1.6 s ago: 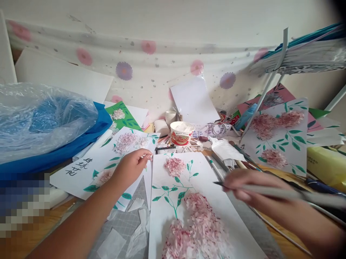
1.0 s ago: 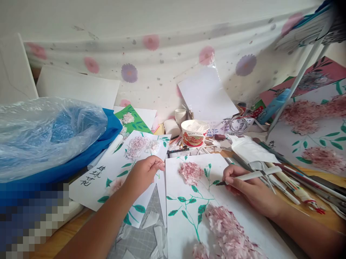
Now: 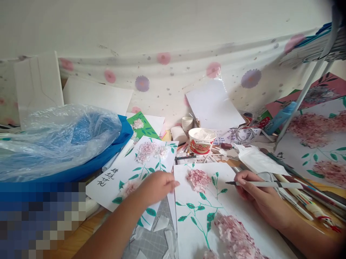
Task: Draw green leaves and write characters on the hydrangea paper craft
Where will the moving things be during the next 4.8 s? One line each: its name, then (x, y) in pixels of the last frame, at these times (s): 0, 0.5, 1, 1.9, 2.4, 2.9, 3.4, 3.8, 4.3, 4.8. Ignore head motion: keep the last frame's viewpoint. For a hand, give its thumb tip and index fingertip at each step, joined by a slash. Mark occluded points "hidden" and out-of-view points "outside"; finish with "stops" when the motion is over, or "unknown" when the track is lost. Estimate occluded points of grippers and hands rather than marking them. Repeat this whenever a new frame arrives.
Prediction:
left hand: (179, 181)/(172, 190) (219, 256)/outside (214, 254)/(216, 247) (213, 227)/(200, 227) (219, 243)/(201, 233) (198, 200)/(184, 206) (189, 192)/(179, 193) (188, 194)/(182, 197) (191, 193)/(176, 206) (183, 189)/(181, 191)
right hand: (239, 179)/(239, 188) (234, 179)/(234, 188) (233, 180)/(231, 188) (234, 179)/(233, 188) (234, 179)/(234, 188) (236, 178)/(234, 186) stops

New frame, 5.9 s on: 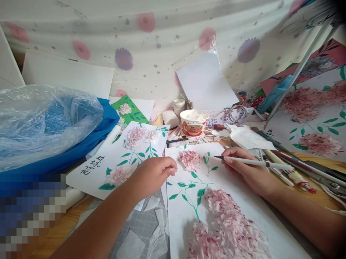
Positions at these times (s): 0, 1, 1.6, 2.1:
left hand: (174, 169)/(174, 174) (174, 166)/(177, 168) (171, 164)/(179, 165) (167, 156)/(163, 164)

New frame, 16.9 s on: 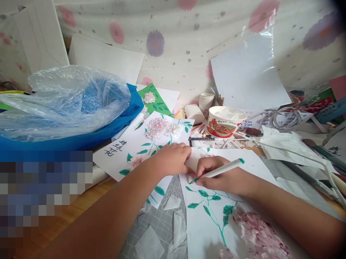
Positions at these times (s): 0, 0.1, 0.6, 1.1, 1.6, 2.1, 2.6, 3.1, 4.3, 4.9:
left hand: (193, 172)/(186, 161) (193, 172)/(186, 160) (192, 172)/(186, 160) (190, 161)/(183, 157) (193, 168)/(183, 159) (193, 168)/(184, 159) (193, 168)/(184, 160) (193, 169)/(184, 160) (191, 164)/(184, 159) (189, 161)/(184, 158)
right hand: (198, 184)/(202, 182) (197, 184)/(201, 183) (199, 179)/(201, 182) (198, 175)/(202, 177) (198, 176)/(201, 178) (198, 181)/(203, 182) (198, 176)/(201, 179) (198, 176)/(201, 179) (198, 173)/(200, 177) (197, 173)/(198, 175)

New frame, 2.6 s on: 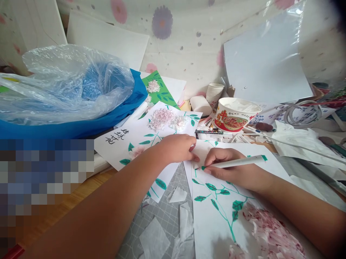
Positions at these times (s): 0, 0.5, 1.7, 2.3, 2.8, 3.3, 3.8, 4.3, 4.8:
white marker with green ends: (232, 163) (232, 164) (232, 163) (230, 164) (232, 161) (231, 162) (275, 144) (230, 162) (229, 159)
left hand: (199, 161)/(189, 152) (199, 161)/(189, 152) (197, 156)/(190, 151) (195, 154)/(190, 150) (196, 154)/(190, 151) (196, 155)/(190, 151) (193, 148)/(193, 148) (194, 158)/(191, 154) (194, 158)/(191, 156)
right hand: (206, 169)/(209, 172) (206, 169)/(209, 172) (205, 166)/(208, 170) (204, 166)/(206, 168) (205, 165)/(207, 167) (204, 165)/(206, 167) (231, 146)/(235, 144) (205, 166)/(206, 168) (204, 165)/(206, 167)

